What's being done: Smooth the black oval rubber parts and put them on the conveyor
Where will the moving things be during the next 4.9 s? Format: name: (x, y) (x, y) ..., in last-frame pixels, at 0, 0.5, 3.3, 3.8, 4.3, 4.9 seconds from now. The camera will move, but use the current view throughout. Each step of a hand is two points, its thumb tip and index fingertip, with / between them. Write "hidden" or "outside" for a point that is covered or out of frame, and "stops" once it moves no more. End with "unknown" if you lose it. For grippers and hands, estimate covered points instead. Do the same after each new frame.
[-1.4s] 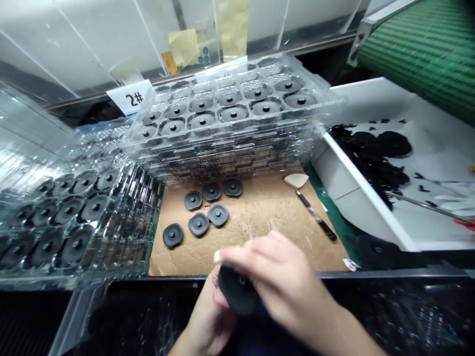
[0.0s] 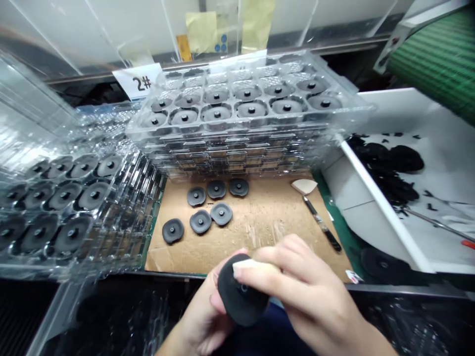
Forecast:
black oval rubber part: (243, 290) (230, 267) hidden hidden hidden hidden
cream wedge-shaped sponge: (244, 267) (258, 255) (255, 248) stops
black oval rubber part: hidden hidden hidden hidden (392, 142) (309, 316)
left hand: (242, 290)/(252, 256) (211, 270)/(232, 242) (238, 217)/(267, 204) unknown
right hand: (277, 267)/(248, 261) (260, 256)/(251, 244) (403, 204)/(375, 189) (348, 146)/(352, 138) (398, 130)/(383, 129) outside/(320, 274)

